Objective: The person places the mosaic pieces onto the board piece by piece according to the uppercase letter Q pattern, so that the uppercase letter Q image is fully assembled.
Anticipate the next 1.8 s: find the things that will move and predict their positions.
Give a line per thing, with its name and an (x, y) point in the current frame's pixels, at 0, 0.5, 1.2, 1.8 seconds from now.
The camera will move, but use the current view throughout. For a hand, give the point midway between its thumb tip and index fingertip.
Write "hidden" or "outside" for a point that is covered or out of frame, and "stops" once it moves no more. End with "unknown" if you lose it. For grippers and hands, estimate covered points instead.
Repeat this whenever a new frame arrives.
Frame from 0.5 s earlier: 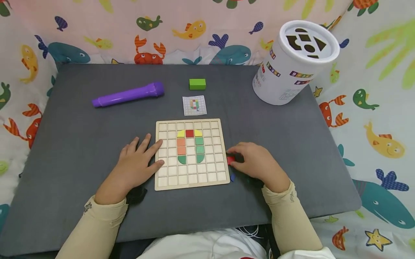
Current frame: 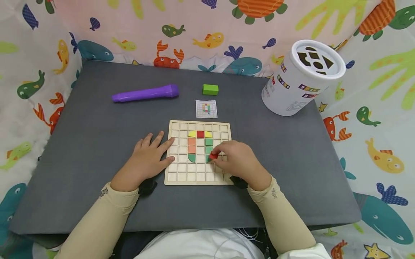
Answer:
red square mosaic piece: (213, 155) (200, 159) stops
right hand: (217, 158) (202, 162) (207, 157) unknown

